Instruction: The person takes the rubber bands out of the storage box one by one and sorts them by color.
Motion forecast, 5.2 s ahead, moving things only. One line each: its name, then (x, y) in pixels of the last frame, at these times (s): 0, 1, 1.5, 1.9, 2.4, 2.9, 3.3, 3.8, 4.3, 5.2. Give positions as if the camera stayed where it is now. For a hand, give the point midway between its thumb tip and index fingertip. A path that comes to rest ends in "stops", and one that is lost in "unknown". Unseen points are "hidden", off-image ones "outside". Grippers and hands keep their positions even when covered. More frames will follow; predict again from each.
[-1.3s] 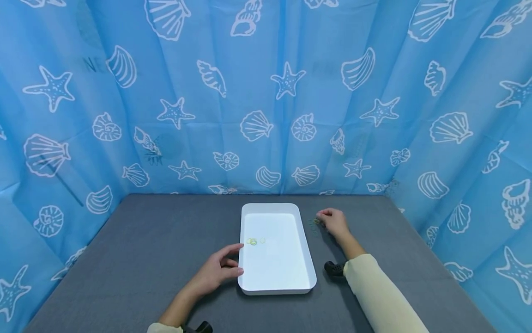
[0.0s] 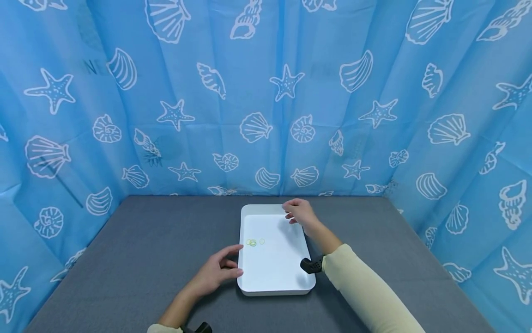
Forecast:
yellow rubber band: (261, 241) (261, 241) (261, 241) (261, 241) (262, 242) (264, 235) (270, 224) (281, 208) (296, 204) (313, 222)
right hand: (288, 206) (268, 233) (266, 240) (267, 241) (268, 242) (270, 233) (276, 220) (287, 206) (302, 200) (320, 218)

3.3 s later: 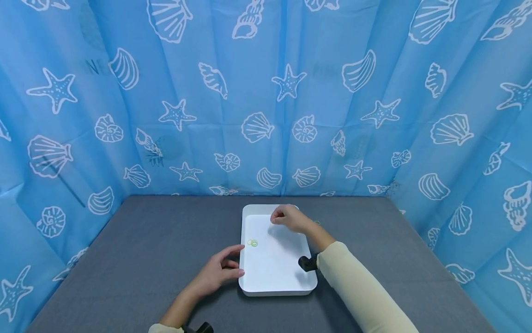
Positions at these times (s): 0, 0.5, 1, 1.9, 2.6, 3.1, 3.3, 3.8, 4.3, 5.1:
yellow rubber band: (272, 224) (283, 208) (298, 204) (315, 222) (321, 227) stops
right hand: (277, 220) (288, 206) (304, 201) (321, 218) (328, 225) (326, 226) (326, 226) (327, 221) (323, 211) (299, 213)

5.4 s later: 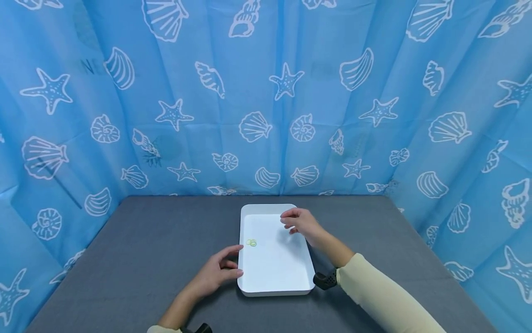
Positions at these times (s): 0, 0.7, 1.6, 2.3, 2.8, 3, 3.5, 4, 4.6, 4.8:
yellow rubber band: (253, 242) (253, 242) (253, 242) (253, 242) (254, 241) (253, 241) (255, 241) (259, 234) (272, 227) (278, 227)
right hand: (286, 218) (264, 235) (259, 241) (259, 241) (260, 240) (261, 240) (262, 240) (264, 231) (277, 225) (283, 224)

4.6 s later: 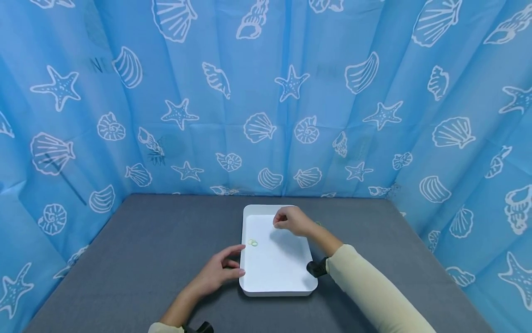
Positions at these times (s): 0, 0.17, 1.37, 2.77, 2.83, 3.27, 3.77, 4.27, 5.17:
yellow rubber band: (275, 228) (281, 228) (314, 231) (323, 233) stops
right hand: (280, 226) (285, 225) (321, 229) (330, 233) (330, 233) (329, 232) (323, 219) (307, 209) (280, 216)

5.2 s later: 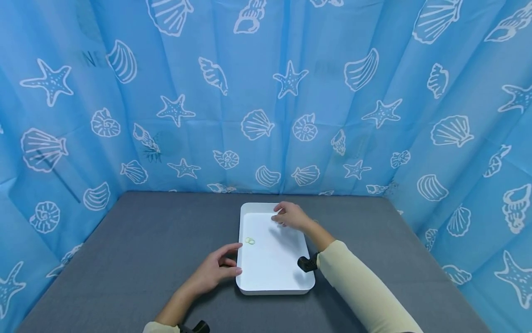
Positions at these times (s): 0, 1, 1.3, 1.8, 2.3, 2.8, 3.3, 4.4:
right hand: (278, 215) (259, 236) (257, 239) (257, 240) (257, 241) (258, 242) (259, 241) (263, 238)

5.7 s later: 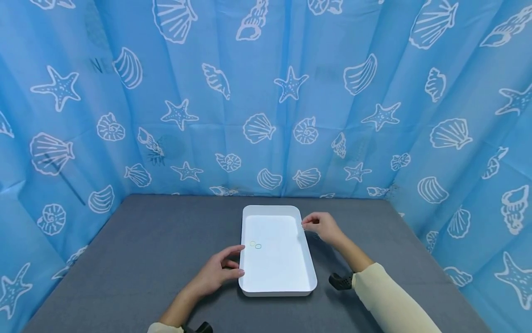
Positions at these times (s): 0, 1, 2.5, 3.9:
yellow rubber band: (303, 228) (324, 240) stops
right hand: (308, 225) (330, 239) (311, 220) (271, 222)

